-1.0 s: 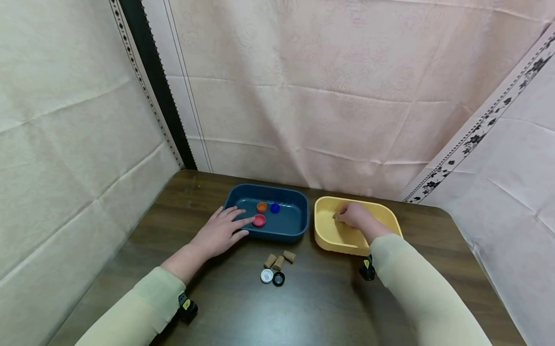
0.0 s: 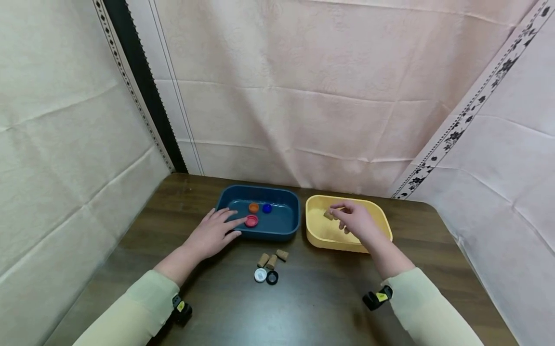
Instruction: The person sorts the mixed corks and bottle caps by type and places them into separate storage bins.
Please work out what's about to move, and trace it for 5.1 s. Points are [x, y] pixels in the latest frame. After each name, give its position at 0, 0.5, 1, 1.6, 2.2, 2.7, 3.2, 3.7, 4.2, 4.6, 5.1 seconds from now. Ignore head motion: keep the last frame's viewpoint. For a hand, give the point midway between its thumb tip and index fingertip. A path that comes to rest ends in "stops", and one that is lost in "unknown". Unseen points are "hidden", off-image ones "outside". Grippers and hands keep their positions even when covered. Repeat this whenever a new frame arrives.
brown cork: [282, 255] [282, 255] [282, 255] [282, 255] [281, 254] [281, 253] [284, 251] [290, 242] [298, 230] [310, 221] [335, 209]
right hand: [327, 211] [317, 230] [303, 239] [285, 249] [278, 254] [276, 256] [279, 253] [284, 243] [293, 230] [306, 220] [331, 207]

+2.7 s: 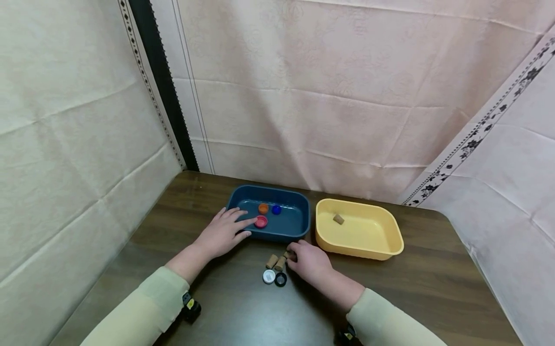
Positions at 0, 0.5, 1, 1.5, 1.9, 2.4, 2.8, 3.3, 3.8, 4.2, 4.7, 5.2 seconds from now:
brown cork: [290, 255] [293, 253] [300, 244] [308, 233] [321, 224] [346, 213] [353, 216] [353, 220] stops
right hand: [285, 257] [289, 255] [293, 245] [303, 233] [316, 223] [342, 211] [348, 214] [348, 221] [346, 223] [348, 222] [354, 216] [345, 221]

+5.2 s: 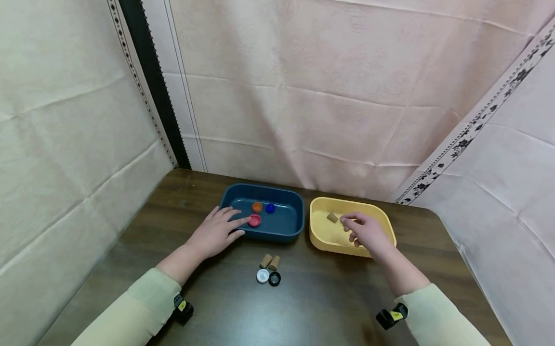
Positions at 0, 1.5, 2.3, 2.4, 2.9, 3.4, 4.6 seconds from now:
brown cork: [274, 262] [274, 262] [275, 262] [275, 262] [277, 258] [285, 248] [336, 221]
right hand: [340, 220] [281, 258] [270, 262] [270, 262] [273, 258] [281, 247] [329, 215]

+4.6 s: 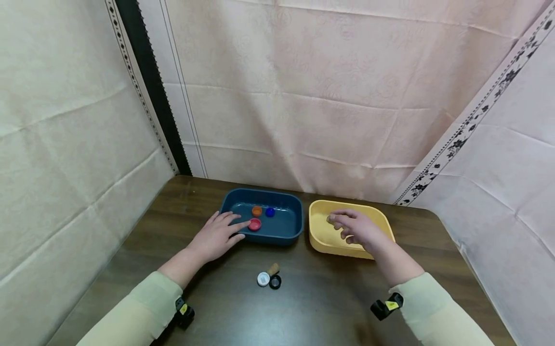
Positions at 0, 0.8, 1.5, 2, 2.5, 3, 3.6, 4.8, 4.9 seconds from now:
brown cork: [335, 222] [361, 221] [357, 225] stops
right hand: [328, 217] [352, 213] [353, 226] [352, 224] [356, 217] [357, 218] [338, 249] [281, 261] [279, 261]

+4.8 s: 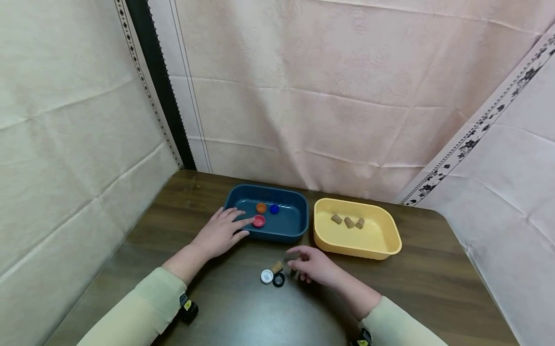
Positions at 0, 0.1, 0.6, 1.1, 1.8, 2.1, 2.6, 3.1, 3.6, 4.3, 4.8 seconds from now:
brown cork: [277, 267] [277, 267] [277, 267] [276, 267] [277, 267] [279, 266] [287, 254] [302, 241] [332, 224] [342, 227] [345, 231]
right hand: [285, 259] [283, 259] [275, 262] [273, 264] [275, 267] [277, 266] [284, 255] [300, 241] [328, 225] [339, 227] [341, 232]

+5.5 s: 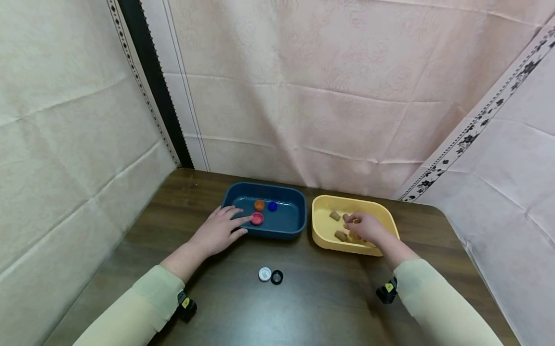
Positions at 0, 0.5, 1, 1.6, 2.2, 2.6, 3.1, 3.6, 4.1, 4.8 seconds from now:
black bottle cap: [277, 277] [277, 277] [277, 277] [277, 277] [277, 277] [277, 277] [276, 276] [278, 276] [283, 267] [294, 237]
right hand: [343, 224] [342, 221] [338, 224] [306, 248] [288, 265] [276, 276] [271, 277] [272, 278] [278, 267] [287, 239]

